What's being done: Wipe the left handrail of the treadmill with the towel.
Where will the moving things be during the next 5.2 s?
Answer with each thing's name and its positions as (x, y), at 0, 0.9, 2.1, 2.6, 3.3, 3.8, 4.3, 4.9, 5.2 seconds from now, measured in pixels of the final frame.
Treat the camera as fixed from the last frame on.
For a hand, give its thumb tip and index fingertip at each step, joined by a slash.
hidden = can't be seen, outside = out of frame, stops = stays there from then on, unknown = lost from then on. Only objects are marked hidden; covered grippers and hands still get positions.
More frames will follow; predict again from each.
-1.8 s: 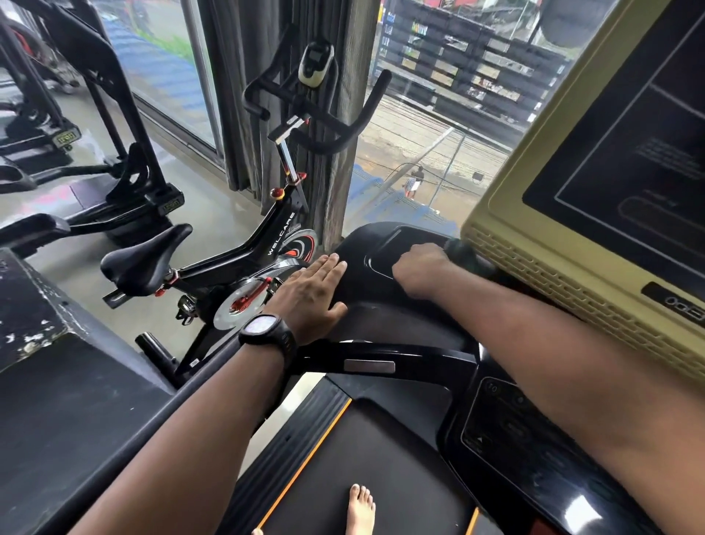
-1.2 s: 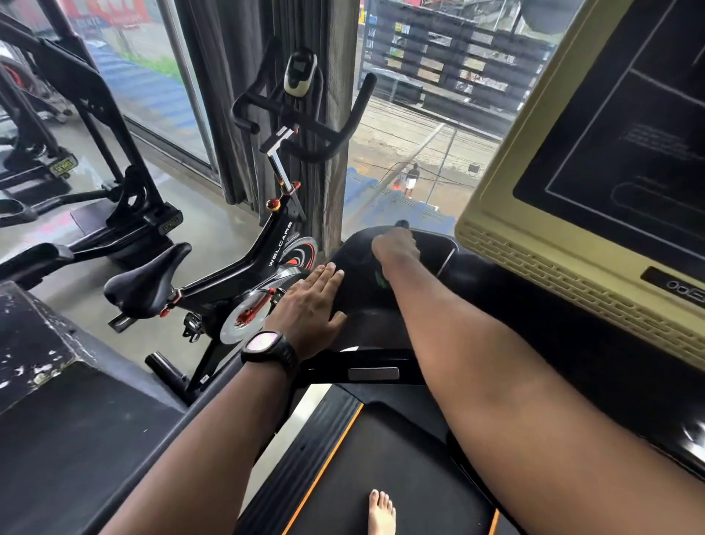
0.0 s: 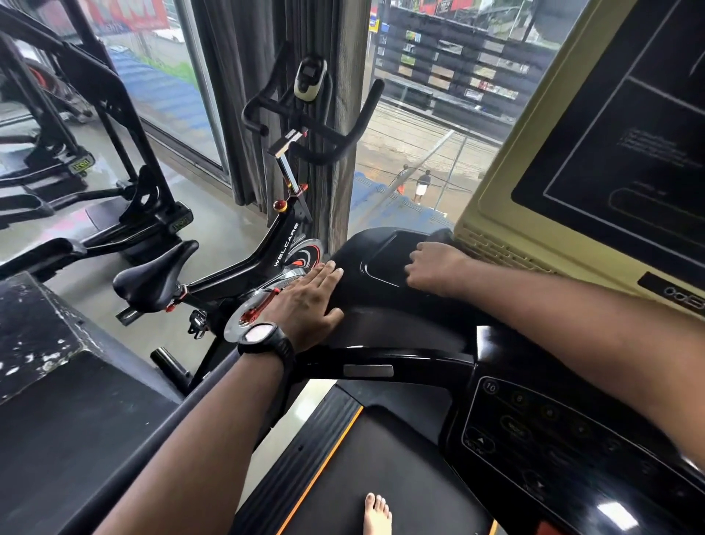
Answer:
dark towel: (438, 239) (421, 232) (380, 265) (403, 267) (414, 254) (458, 268) (379, 267) (419, 226) (428, 226)
right hand: (425, 280)/(418, 282) (408, 272)/(403, 279) (401, 265)/(401, 258) (374, 267)/(381, 239) (375, 261)/(355, 232) (428, 272)/(413, 258) (406, 281)/(389, 269) (423, 268)/(425, 273) (423, 266)/(405, 267)

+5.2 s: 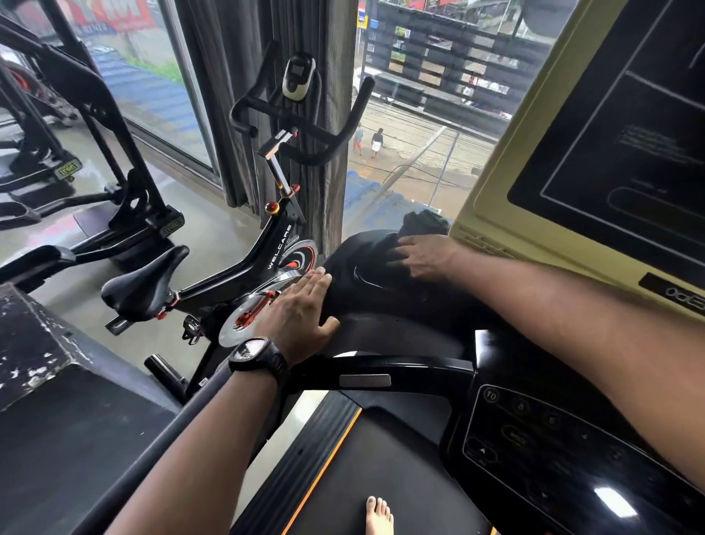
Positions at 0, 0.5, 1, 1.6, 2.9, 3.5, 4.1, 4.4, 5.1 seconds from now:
dark towel: (422, 227) (443, 236) (376, 284) (372, 300) (325, 285) (344, 261) (368, 301) (370, 305) (393, 294)
left hand: (335, 313)/(327, 269) (335, 311)/(327, 266) (334, 314)/(327, 270) (311, 335)/(312, 289) (312, 338)/(304, 293) (313, 338)/(305, 289) (310, 342)/(307, 295) (307, 338)/(306, 293) (306, 336)/(306, 292)
right hand: (418, 268)/(400, 269) (422, 274)/(418, 270) (391, 290)/(381, 264) (387, 328)/(356, 326) (323, 302)/(325, 262) (343, 261)/(352, 242) (386, 330)/(352, 326) (370, 332)/(343, 344) (397, 336)/(365, 349)

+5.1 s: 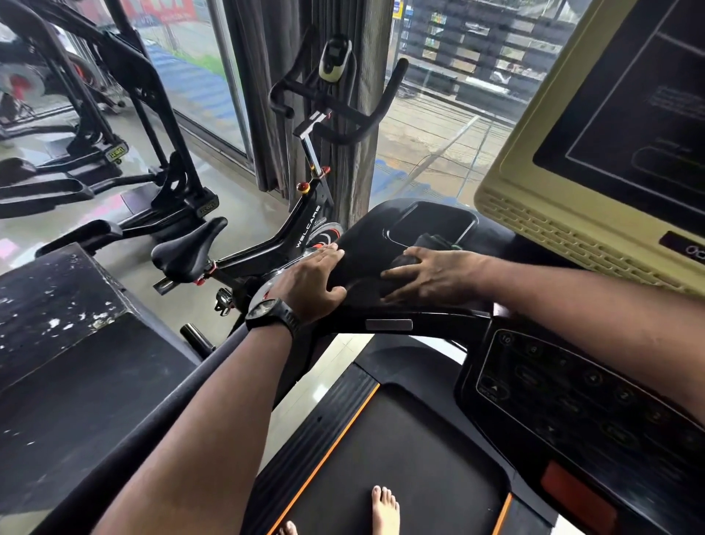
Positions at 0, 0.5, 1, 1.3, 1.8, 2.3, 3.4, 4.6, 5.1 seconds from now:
dark towel: (419, 254) (441, 251) (408, 268) (382, 289) (403, 327) (398, 321) (369, 300) (376, 299) (403, 303)
left hand: (338, 284)/(338, 246) (339, 284)/(339, 245) (337, 287)/(339, 248) (327, 295)/(334, 257) (319, 302)/(327, 265) (316, 305)/(327, 267) (312, 298)/(326, 268) stops
right hand: (420, 293)/(389, 303) (457, 298)/(435, 303) (417, 283)/(402, 291) (378, 299)/(385, 275) (344, 307)/(359, 301) (354, 319)/(374, 319) (368, 318)/(388, 309) (349, 327)/(368, 315) (367, 326)/(388, 316)

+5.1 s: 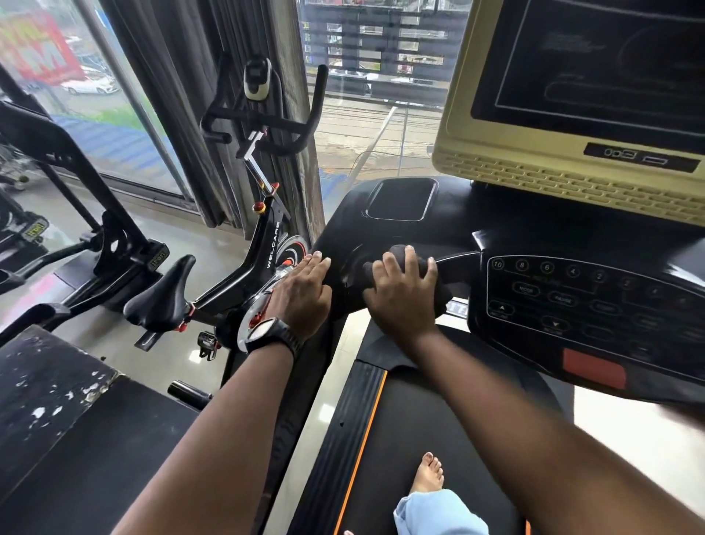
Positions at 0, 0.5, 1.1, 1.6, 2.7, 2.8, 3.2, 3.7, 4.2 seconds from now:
dark towel: (402, 267) (412, 298) (436, 273) (437, 290) (378, 278) (378, 274) (381, 234) (387, 232) (419, 220)
right hand: (378, 296)/(391, 284) (384, 265)/(401, 267) (405, 286)/(419, 277) (415, 250)/(431, 254) (355, 298)/(367, 280) (364, 311)/(364, 272) (404, 250)/(384, 257) (402, 248)/(387, 258) (432, 260)/(427, 271)

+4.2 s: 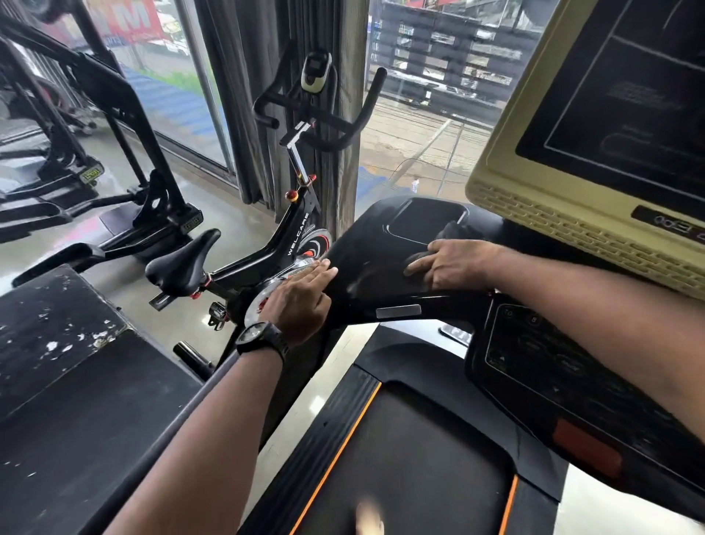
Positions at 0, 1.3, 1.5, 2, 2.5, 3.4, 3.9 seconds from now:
dark towel: (438, 247) (328, 333) (322, 351) (325, 339) (325, 345) (323, 344) (320, 260)
left hand: (320, 296)/(332, 269) (285, 344)/(299, 306) (286, 344)/(301, 304) (287, 345)/(300, 304) (286, 344)/(299, 306) (285, 345)/(300, 306) (276, 342)/(291, 303)
right hand: (442, 290)/(436, 300) (322, 326)/(346, 311) (313, 340)/(329, 329) (311, 342)/(342, 325) (312, 343)/(341, 329) (312, 345)/(344, 331) (301, 270)/(314, 244)

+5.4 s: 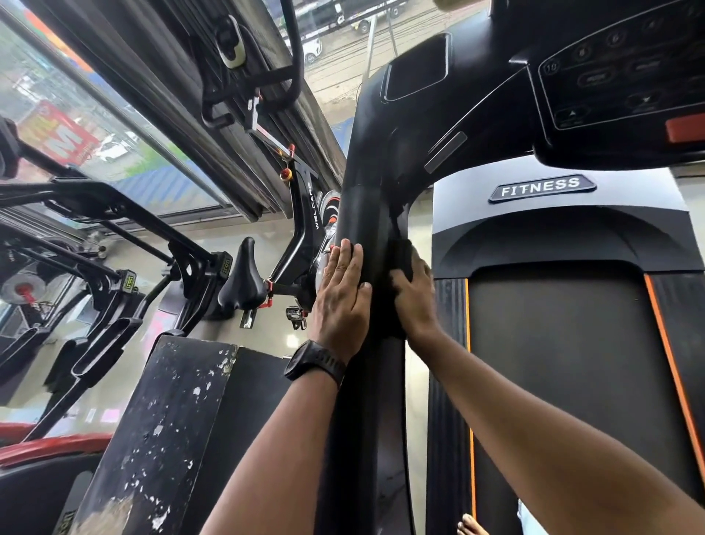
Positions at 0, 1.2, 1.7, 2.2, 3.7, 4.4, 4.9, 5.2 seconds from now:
dark towel: (399, 265) (396, 266) (393, 247) (404, 250) (407, 256) (404, 249) (397, 275) (398, 289)
right hand: (393, 268)/(401, 242) (392, 270)/(407, 242) (393, 253)/(406, 227) (399, 249)/(411, 234) (401, 257)/(414, 239) (401, 248)/(412, 232) (393, 281)/(406, 252) (395, 293)/(411, 263)

